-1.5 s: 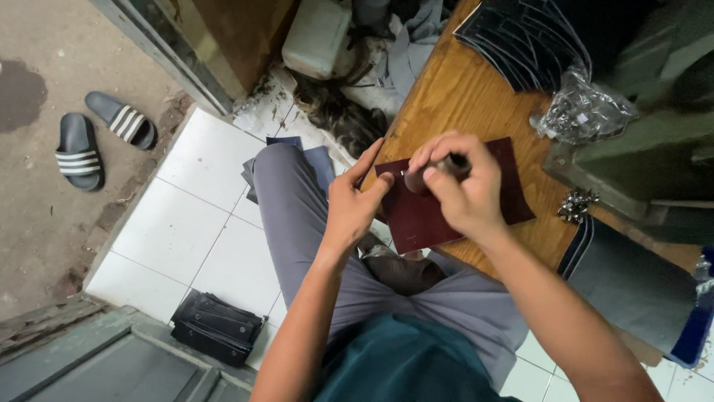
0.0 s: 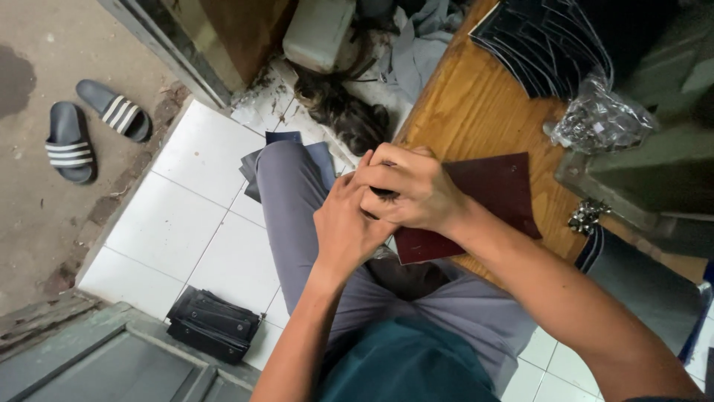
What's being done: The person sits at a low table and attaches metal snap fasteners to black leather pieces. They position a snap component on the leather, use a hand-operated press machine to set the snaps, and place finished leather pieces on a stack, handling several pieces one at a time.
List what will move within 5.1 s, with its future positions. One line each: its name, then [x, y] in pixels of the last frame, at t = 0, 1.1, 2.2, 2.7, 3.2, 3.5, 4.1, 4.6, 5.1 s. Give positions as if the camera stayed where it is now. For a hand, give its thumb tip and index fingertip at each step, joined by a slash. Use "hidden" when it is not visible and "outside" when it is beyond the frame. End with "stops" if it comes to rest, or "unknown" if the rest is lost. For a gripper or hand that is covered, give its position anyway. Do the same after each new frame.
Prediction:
brown metal tube: [385, 193] [548, 226] [548, 208] [499, 213] [499, 211] [541, 204] [552, 230] [606, 240] [622, 246]
black leather piece with maroon back: [460, 209] [440, 228] [436, 225] [439, 228] [432, 225] [433, 224] [442, 233] [461, 234] [499, 167]
left hand: [408, 206]/[386, 177] [490, 223]/[496, 168] [492, 253]/[476, 152] [490, 256]/[472, 151] [488, 256]/[468, 152] [487, 255]/[472, 151] [499, 242]/[481, 151] [410, 252]/[441, 236] [464, 227]/[455, 190]
right hand: [355, 181]/[352, 185] [596, 205]/[572, 224] [625, 187]/[604, 208] [522, 191]/[511, 211] [508, 185]/[498, 210] [576, 177]/[571, 202] [578, 204]/[566, 224] [600, 245]/[620, 226] [539, 245]/[526, 226]

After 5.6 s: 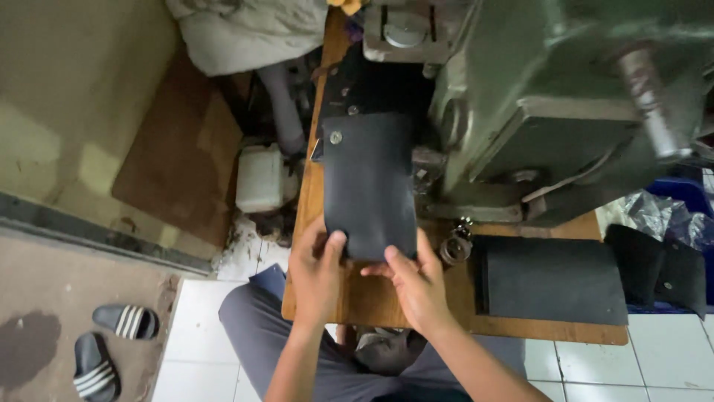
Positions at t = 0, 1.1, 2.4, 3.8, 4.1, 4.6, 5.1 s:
black leather piece with maroon back: [369, 186] [379, 92] [379, 92] [379, 92] [379, 92] hidden hidden
black leather piece: [552, 279] [552, 279] [550, 268] [366, 262] stops
left hand: [338, 236]/[338, 218] [407, 250]/[410, 216] [512, 319]/[516, 283] [369, 314]/[368, 298] [408, 305]/[406, 290] [408, 304]/[400, 317] [398, 300]/[396, 316]
right hand: [389, 252]/[387, 221] [422, 330]/[417, 322] [617, 311]/[623, 293] [476, 226]/[482, 214] [445, 289]/[435, 268] [413, 321]/[421, 312] [406, 350]/[403, 347]

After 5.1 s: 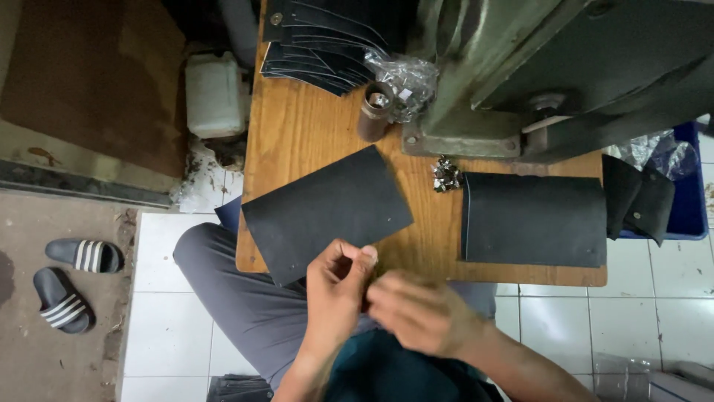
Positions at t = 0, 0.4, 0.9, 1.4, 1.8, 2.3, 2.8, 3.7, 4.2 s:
metal snap fastener: hidden hidden [380, 274] [385, 281] [381, 279] [380, 279] [382, 280] [343, 248] [321, 261]
left hand: [370, 252]/[367, 270] [352, 247]/[354, 254] [375, 277]/[365, 274] [382, 286]/[377, 269] [382, 283]/[378, 271] [384, 286]/[375, 274] [383, 283]/[367, 280] [283, 276]/[287, 282] [290, 273]/[304, 270]
right hand: [377, 306]/[374, 303] [459, 186]/[459, 178] [381, 292]/[379, 256] [392, 296]/[393, 274] [390, 294]/[389, 272] [389, 294]/[387, 270] [393, 290]/[390, 272] [349, 244]/[345, 243] [330, 265]/[325, 259]

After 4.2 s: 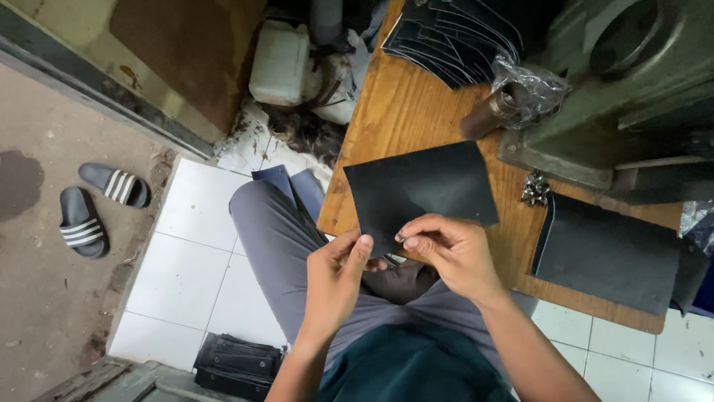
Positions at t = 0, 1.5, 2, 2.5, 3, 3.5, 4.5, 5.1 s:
metal snap fastener: [400, 238] [391, 250] [391, 251] [393, 251] [390, 248] [383, 245] [369, 240] [373, 241]
left hand: [368, 242]/[376, 243] [366, 241]/[376, 244] [371, 242]/[375, 243] [369, 243]/[375, 246] [370, 246]/[375, 247] [369, 246]/[372, 244] [346, 231]/[361, 243] [369, 251]/[364, 262]
right hand: [408, 244]/[405, 237] [396, 251]/[398, 246] [396, 253]/[397, 248] [399, 252]/[399, 248] [394, 246]/[396, 243] [390, 240]/[395, 238] [375, 240]/[373, 241] [385, 259]/[383, 241]

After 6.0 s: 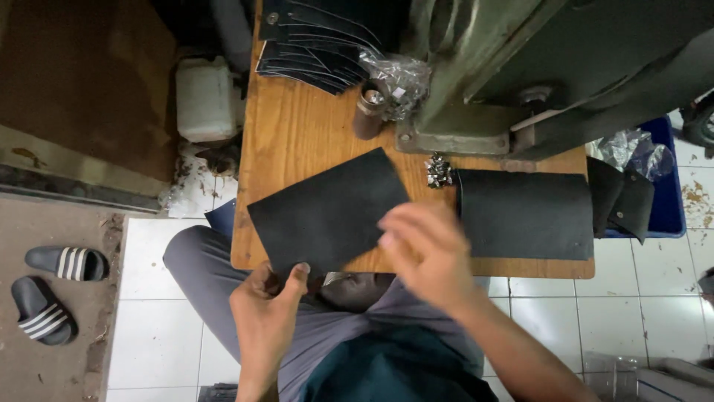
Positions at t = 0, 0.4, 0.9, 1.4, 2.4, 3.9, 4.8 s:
black leather piece: [331, 212] [322, 214] [324, 215] [324, 217] [324, 219] [314, 213] [314, 201]
metal snap fastener: [303, 267] [283, 264] [286, 266] [288, 268] [287, 271] [272, 257] [261, 239]
metal snap fastener: hidden hidden hidden hidden hidden [460, 151] [393, 217]
clump of metal snaps: [438, 171] [441, 173] [440, 174] [444, 182] [462, 168] [423, 170] [423, 170]
left hand: [300, 271]/[299, 277] [279, 266]/[279, 272] [281, 268]/[282, 264] [282, 269]/[285, 269] [282, 271]/[286, 268] [279, 267]/[274, 258] [321, 243]/[327, 250]
right hand: [386, 237]/[383, 227] [449, 175]/[449, 165] [447, 176]/[450, 170] [452, 182]/[456, 170] [482, 159]/[486, 151] [471, 148]/[463, 142] [402, 216]/[389, 213]

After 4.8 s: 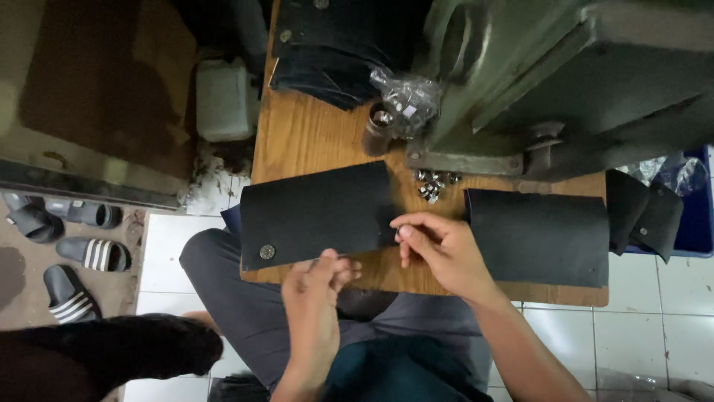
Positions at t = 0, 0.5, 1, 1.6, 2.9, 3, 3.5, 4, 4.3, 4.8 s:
black leather piece: [319, 216] [325, 202] [315, 208] [313, 213] [306, 260] [314, 261] [283, 225] [300, 216] [306, 214] [306, 214]
metal snap fastener: [267, 252] [268, 239] [266, 252] [285, 261] hidden hidden [235, 299] [248, 275] [261, 259] [261, 259]
metal snap fastener: [397, 232] [396, 227] [386, 219] hidden [380, 223] [381, 222] [372, 234] [397, 227] [406, 236] [387, 270]
left hand: [325, 257]/[332, 263] [357, 229]/[373, 237] [361, 236]/[366, 227] [375, 236]/[374, 226] [384, 289]/[369, 263] [383, 322]/[369, 294] [347, 261]/[352, 263] [344, 250]/[364, 268] [384, 271]/[386, 289] [383, 271]/[381, 261]
right hand: [406, 232]/[393, 228] [399, 231]/[399, 225] [392, 222]/[392, 218] [402, 209]/[391, 197] [384, 228]/[400, 193] [384, 228]/[392, 189] [375, 240]/[384, 220] [399, 236]/[403, 228] [407, 240]/[411, 234] [386, 277]/[389, 258]

